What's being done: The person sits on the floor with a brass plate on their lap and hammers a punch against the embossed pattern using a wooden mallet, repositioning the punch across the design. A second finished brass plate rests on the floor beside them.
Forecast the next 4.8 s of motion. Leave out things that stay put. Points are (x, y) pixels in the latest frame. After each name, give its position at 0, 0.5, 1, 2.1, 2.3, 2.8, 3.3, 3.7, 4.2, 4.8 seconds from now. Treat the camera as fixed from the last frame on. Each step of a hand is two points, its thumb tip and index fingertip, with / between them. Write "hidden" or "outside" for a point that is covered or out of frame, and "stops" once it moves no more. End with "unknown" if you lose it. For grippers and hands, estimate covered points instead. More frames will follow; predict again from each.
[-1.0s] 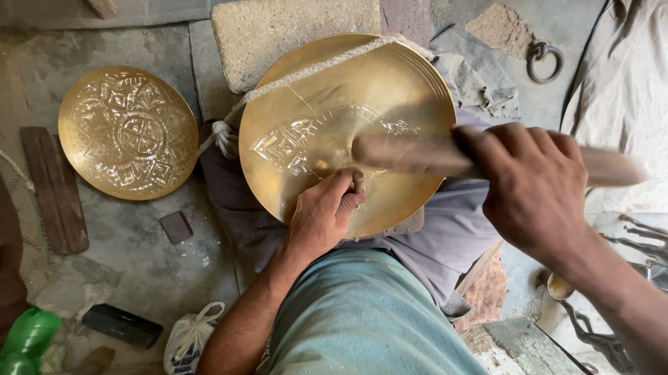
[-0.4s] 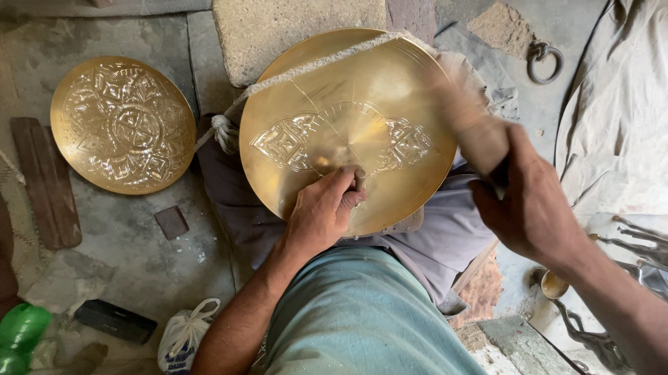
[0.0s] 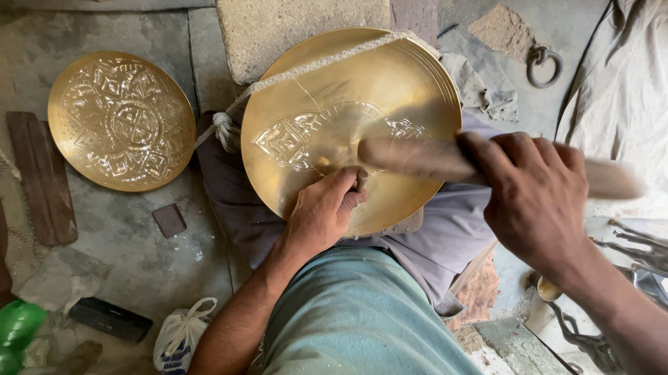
long wooden mallet stick: (499, 167) (487, 167) (496, 187) (486, 166) (468, 157) (462, 163) (483, 175) (471, 157) (491, 178) (468, 180)
left hand: (364, 194)/(361, 177) (362, 195)/(360, 181) (362, 194)/(359, 184) (361, 195)/(348, 182) stops
right hand: (507, 170)/(471, 137) (487, 181)/(478, 125) (493, 190)/(459, 154) (492, 172)/(455, 143) (481, 173)/(466, 132) (478, 172)/(464, 139) (489, 178)/(449, 139) (479, 174)/(472, 129) (481, 180)/(468, 151) (470, 195)/(465, 151)

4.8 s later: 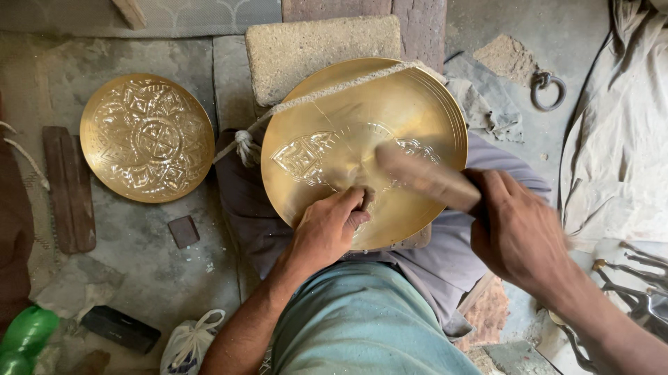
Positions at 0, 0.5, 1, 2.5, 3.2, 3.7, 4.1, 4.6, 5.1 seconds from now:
long wooden mallet stick: (475, 200) (480, 212) (512, 214) (474, 186) (484, 202) (486, 199) (470, 167) (463, 176) (478, 194)
small metal punch: (368, 194) (369, 195) (359, 196) (360, 195) (360, 198) (352, 193) stops
left hand: (368, 215)/(364, 200) (365, 216)/(364, 204) (362, 216)/(354, 202) stops
right hand: (478, 214)/(472, 173) (481, 221)/(471, 180) (504, 212)/(489, 179) (471, 212)/(465, 165) (480, 200)/(450, 171) (491, 202)/(455, 158) (459, 203)/(464, 136) (472, 195)/(451, 160) (481, 199)/(441, 161)

